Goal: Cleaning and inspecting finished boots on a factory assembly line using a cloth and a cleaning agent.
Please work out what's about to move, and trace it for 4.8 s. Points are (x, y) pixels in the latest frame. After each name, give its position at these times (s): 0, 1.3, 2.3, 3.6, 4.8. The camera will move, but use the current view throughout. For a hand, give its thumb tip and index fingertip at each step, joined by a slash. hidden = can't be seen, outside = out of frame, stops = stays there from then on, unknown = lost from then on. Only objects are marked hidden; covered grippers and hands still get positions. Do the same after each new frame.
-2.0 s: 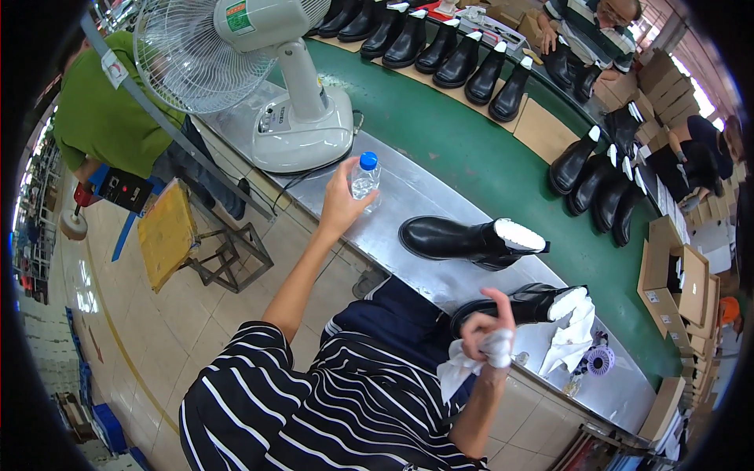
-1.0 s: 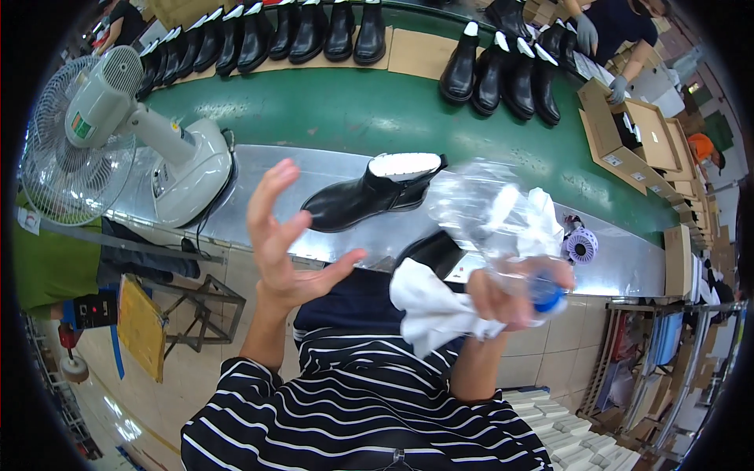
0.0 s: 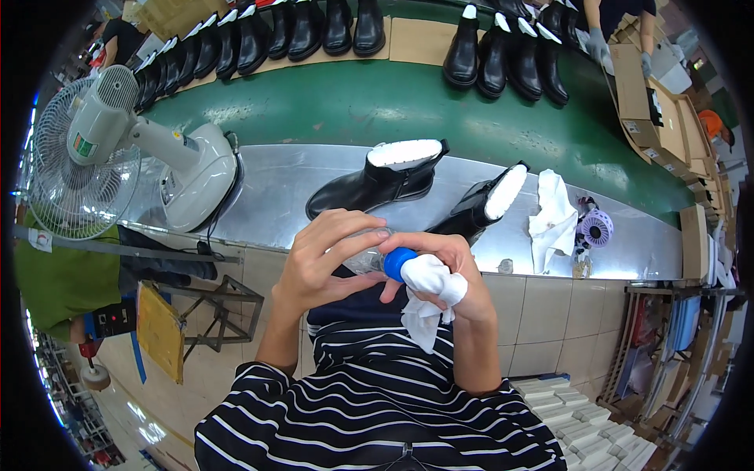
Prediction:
clear plastic bottle with blue cap: (371, 256) (271, 202) stops
white wiping cloth: (430, 294) (459, 310) (510, 351) (493, 349) (524, 328)
black ankle boot: (377, 183) (377, 183) (397, 239) stops
left hand: (382, 275)/(381, 233) (296, 228)/(262, 217) (396, 301)/(417, 319) (379, 302)/(402, 328) (387, 268)/(414, 266)
right hand: (412, 276)/(381, 245) (504, 286)/(477, 275) (486, 359)/(448, 336) (481, 356)/(453, 346) (520, 308)/(466, 299)

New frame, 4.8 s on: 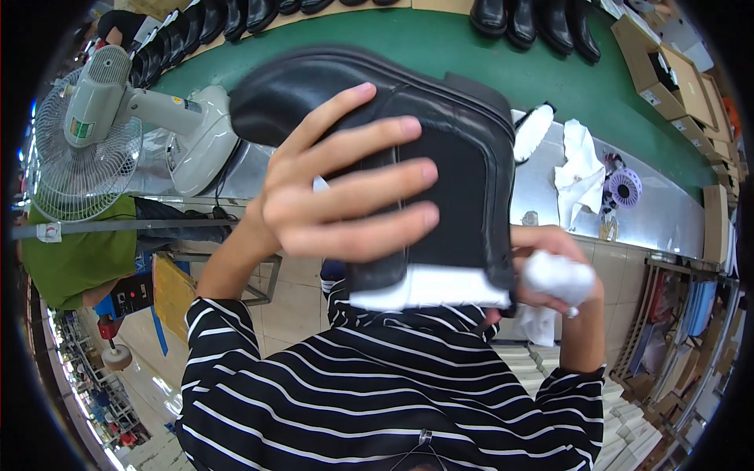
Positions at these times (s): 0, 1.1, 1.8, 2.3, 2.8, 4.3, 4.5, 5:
white wiping cloth: (554, 285) (489, 231) (503, 223) (529, 284) (503, 282) (501, 255) (506, 253) (493, 266)
black ankle boot: (406, 171) (466, 172) (470, 166) (469, 164) (458, 161) (490, 129) (491, 127) (484, 120)
left hand: (398, 204)/(428, 198) (451, 222)/(418, 140) (451, 216)/(416, 132) (442, 221)/(420, 132) (429, 192)/(422, 110) (447, 190)/(400, 101) (442, 195)/(410, 106) (442, 200)/(410, 111)
right hand: (551, 260)/(489, 247) (469, 197)/(537, 95) (461, 187)/(535, 72) (502, 222)/(595, 96) (471, 264)/(476, 208) (483, 217)/(474, 190) (497, 237)/(479, 188) (479, 241)/(474, 184)

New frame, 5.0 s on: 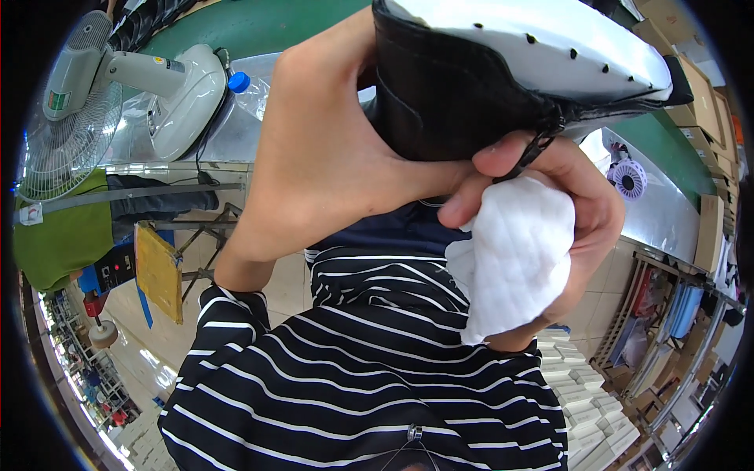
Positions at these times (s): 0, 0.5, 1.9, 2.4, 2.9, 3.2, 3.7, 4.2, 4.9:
white wiping cloth: (516, 257) (477, 224) (547, 82) (524, 68) (526, 73) (527, 74) (526, 76) (515, 73) (538, 175)
black ankle boot: (495, 82) (425, 71) (401, 12) outside outside outside stops
black ankle boot: hidden (562, 112) (482, 30) outside outside outside stops
black ankle boot: hidden hidden outside outside outside outside outside outside (413, 139)
black ankle boot: hidden hidden outside outside outside outside outside outside (398, 83)
left hand: (446, 165)/(415, 53) (434, 113)/(388, 34) (481, 18)/outside outside outside outside outside outside (430, 127)/(398, 58)
right hand: (506, 223)/(494, 148) (461, 216)/(459, 153) (568, 57)/(558, 52) (543, 44)/(533, 46) (542, 44)/(533, 47) (545, 49)/(537, 51) (545, 50)/(536, 52) (536, 44)/(526, 47) (557, 117)/(537, 108)

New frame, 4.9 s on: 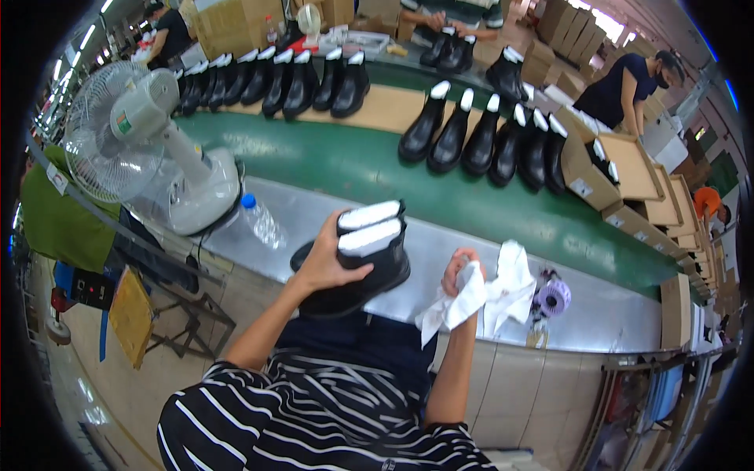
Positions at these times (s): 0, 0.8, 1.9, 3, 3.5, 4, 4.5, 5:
white wiping cloth: (454, 304) (372, 318) (356, 322) (366, 334) (352, 355) (312, 345) stops
black ankle boot: (359, 273) (326, 313) (331, 300) (338, 306) (326, 305) (285, 340) (298, 358) (295, 355)
left hand: (370, 265)/(356, 213) (319, 300)/(329, 269) (320, 285)/(319, 266) (330, 299)/(323, 271) (305, 300)/(314, 260) (285, 260)/(331, 304) (307, 271)/(340, 298) (306, 269)/(347, 312)
right hand: (470, 257)/(456, 252) (358, 302)/(364, 266) (348, 306)/(359, 274) (356, 312)/(375, 290) (342, 336)/(349, 279) (300, 313)/(314, 262) (300, 340)/(301, 287) (302, 331)/(304, 285)

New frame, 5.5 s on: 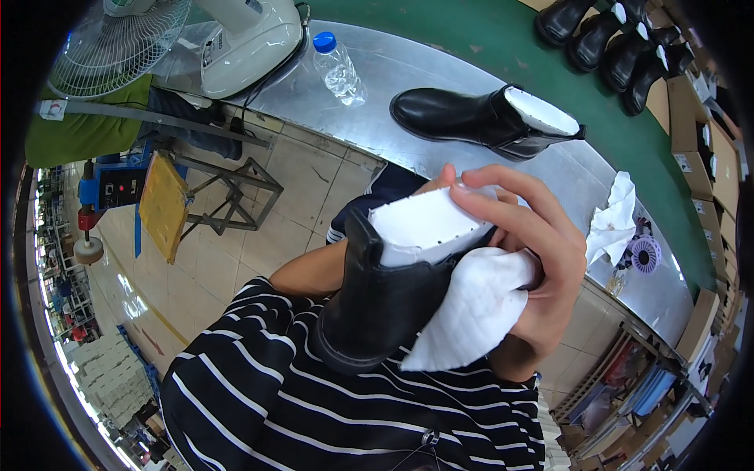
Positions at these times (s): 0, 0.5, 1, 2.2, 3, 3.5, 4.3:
white wiping cloth: (475, 306) (530, 328) (480, 317) (453, 289) (454, 298) (459, 302) (507, 317)
black ankle boot: (398, 277) (398, 276) (387, 252) (392, 248) (392, 252) (393, 242) (421, 249)
left hand: (430, 151)/(494, 209) (426, 163)/(488, 232) (449, 262)/(458, 214) (390, 152)/(441, 193) (366, 134)/(448, 187) (368, 101)/(459, 181) (438, 83)/(503, 156)
right hand: (459, 274)/(464, 195) (545, 259)/(516, 194) (452, 296)/(436, 255) (437, 282)/(421, 249) (440, 281)/(425, 243) (448, 287)/(432, 246) (526, 284)/(494, 195)

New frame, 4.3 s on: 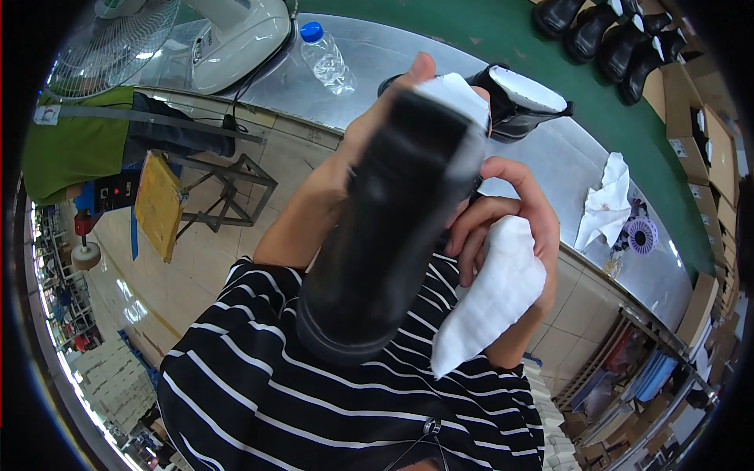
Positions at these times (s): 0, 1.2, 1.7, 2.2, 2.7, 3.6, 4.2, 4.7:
white wiping cloth: (492, 292) (458, 294) (570, 330) (574, 320) (586, 309) (532, 331) stops
black ankle boot: (395, 224) (422, 228) (553, 181) (597, 194) stops
black ankle boot: (512, 102) (512, 102) (512, 102) (512, 102) (518, 108) (485, 112) (482, 122) (497, 126)
left hand: (402, 62)/(476, 129) (414, 120)/(460, 200) (576, 214)/(547, 172) (495, 113)/(484, 60) (490, 119)/(527, 130) (434, 156)/(500, 204) (428, 161)/(504, 212) (424, 162)/(507, 209)
right hand: (507, 254)/(471, 170) (453, 290)/(436, 250) (616, 316)/(613, 298) (613, 316)/(588, 302) (594, 266)/(532, 225) (516, 309)/(508, 279) stops

